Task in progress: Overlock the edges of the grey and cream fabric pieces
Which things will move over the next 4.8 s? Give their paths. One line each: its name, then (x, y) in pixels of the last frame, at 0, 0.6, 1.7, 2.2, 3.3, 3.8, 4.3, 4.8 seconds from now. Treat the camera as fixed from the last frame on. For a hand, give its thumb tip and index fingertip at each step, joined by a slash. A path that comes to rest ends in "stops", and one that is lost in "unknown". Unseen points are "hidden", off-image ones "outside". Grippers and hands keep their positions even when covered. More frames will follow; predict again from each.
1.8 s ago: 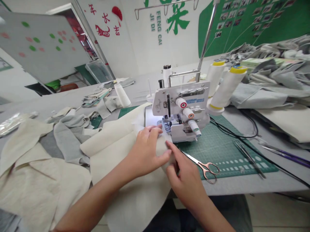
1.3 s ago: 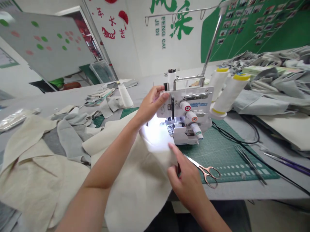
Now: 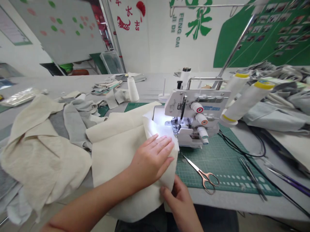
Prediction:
cream fabric piece: (128, 150) (129, 149) (131, 148) (131, 145) (134, 146) stops
left hand: (173, 158)/(176, 145) (175, 155)/(176, 139) (177, 163)/(175, 141) (178, 158)/(174, 138) (177, 163)/(175, 140) (179, 178)/(176, 152) (180, 171)/(176, 145) (181, 163)/(176, 139)
right hand: (161, 185)/(159, 174) (162, 179)/(160, 174) (158, 194)/(156, 184) (166, 189)/(165, 180) (157, 202)/(151, 192) (157, 194)/(150, 193) (161, 190)/(153, 190) (162, 187)/(154, 185)

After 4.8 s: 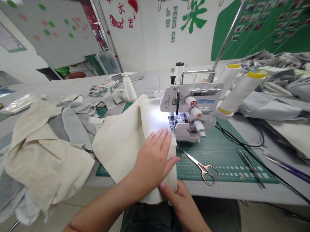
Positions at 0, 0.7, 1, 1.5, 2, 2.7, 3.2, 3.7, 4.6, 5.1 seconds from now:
cream fabric piece: (132, 143) (132, 140) (136, 137) (135, 136) (135, 135) (134, 131) (135, 131) (134, 129) stops
left hand: (178, 157)/(172, 135) (175, 149)/(170, 134) (173, 176)/(173, 151) (176, 168)/(173, 145) (175, 159)/(172, 139) (172, 150)/(170, 133) (171, 157)/(176, 144) (171, 160)/(173, 143) (168, 151)/(170, 137) (170, 149)/(171, 132)
right hand: (160, 181)/(154, 180) (162, 174)/(158, 181) (165, 174)/(157, 177) (165, 172)/(161, 180) (164, 164)/(165, 180) (162, 156)/(163, 173) (161, 154)/(162, 165) (159, 155)/(157, 167) (154, 169)/(149, 174) (154, 171)/(149, 174)

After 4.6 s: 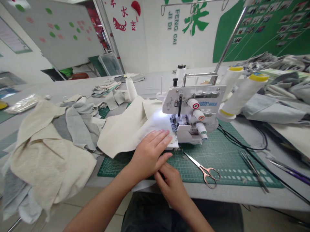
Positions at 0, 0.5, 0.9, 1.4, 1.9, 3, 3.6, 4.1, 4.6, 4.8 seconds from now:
cream fabric piece: (136, 128) (136, 128) (136, 128) (137, 130) (136, 131) (131, 138) (131, 138) (131, 140) stops
left hand: (170, 153)/(172, 138) (172, 151)/(173, 134) (172, 149)/(172, 131) (178, 149)/(172, 130) (182, 148)/(172, 129) (168, 142)/(173, 132) (168, 143)/(174, 132) (168, 140)/(173, 132) (171, 140)/(173, 129) (173, 141)/(172, 127)
right hand: (155, 171)/(151, 175) (156, 172)/(151, 175) (156, 173)/(152, 177) (156, 174)/(148, 172) (155, 157)/(152, 149) (157, 163)/(150, 160) (158, 164)/(150, 160) (169, 162)/(162, 156) (177, 160)/(169, 157) (178, 160)/(173, 166)

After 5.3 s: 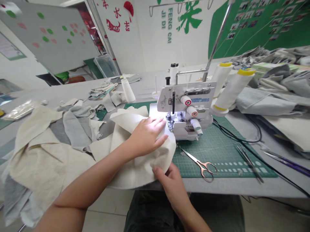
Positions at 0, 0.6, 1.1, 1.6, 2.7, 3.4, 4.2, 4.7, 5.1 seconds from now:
cream fabric piece: (133, 155) (136, 166) (139, 174) (140, 173) (140, 172) (140, 166) (140, 163) (142, 161) (141, 157)
left hand: (167, 136)/(167, 122) (161, 131)/(166, 122) (164, 142)/(165, 128) (164, 142)/(165, 128) (164, 141)/(165, 127) (162, 133)/(164, 123) (163, 124)/(164, 118) (136, 143)/(138, 138) (136, 137)/(136, 140)
right hand: (153, 165)/(152, 161) (158, 188)/(149, 179) (156, 185)/(150, 177) (156, 184)/(149, 178) (156, 181)/(151, 175) (154, 176)/(150, 170) (156, 179)/(154, 173) (156, 171)/(151, 169) (154, 167)/(151, 163)

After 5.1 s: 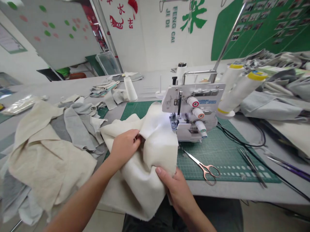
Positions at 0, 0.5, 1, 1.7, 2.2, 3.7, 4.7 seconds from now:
cream fabric piece: (143, 158) (143, 158) (137, 141) (138, 139) (138, 137) (141, 133) (142, 131)
left hand: (138, 137)/(138, 139) (149, 129)/(155, 120) (170, 151)/(173, 137) (172, 158)/(174, 146) (171, 156)/(174, 141) (173, 152)/(176, 139) (172, 162)/(176, 145)
right hand: (157, 168)/(153, 164) (156, 163)/(151, 161) (159, 166)/(154, 170) (158, 170)/(156, 178) (161, 171)/(154, 167) (161, 177)/(163, 173) (158, 175)/(159, 174)

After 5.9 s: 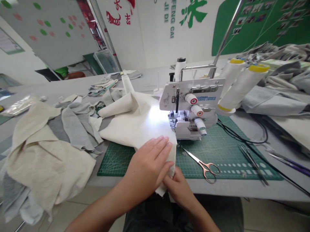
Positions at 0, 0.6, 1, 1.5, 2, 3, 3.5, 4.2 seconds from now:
cream fabric piece: (140, 128) (140, 124) (140, 123) (139, 123) (139, 123) (140, 121) (140, 119) (139, 118)
left hand: (171, 160)/(173, 144) (171, 155)/(171, 138) (172, 150)/(171, 134) (172, 152)/(172, 135) (169, 158)/(172, 142) (170, 158)/(176, 146) (169, 160)/(175, 146) (167, 154)/(173, 141)
right hand: (157, 173)/(161, 175) (157, 172)/(157, 178) (159, 168)/(165, 178) (162, 165)/(158, 168) (163, 164)/(157, 167) (163, 156)/(163, 167) (163, 150)/(159, 162) (173, 153)/(172, 138)

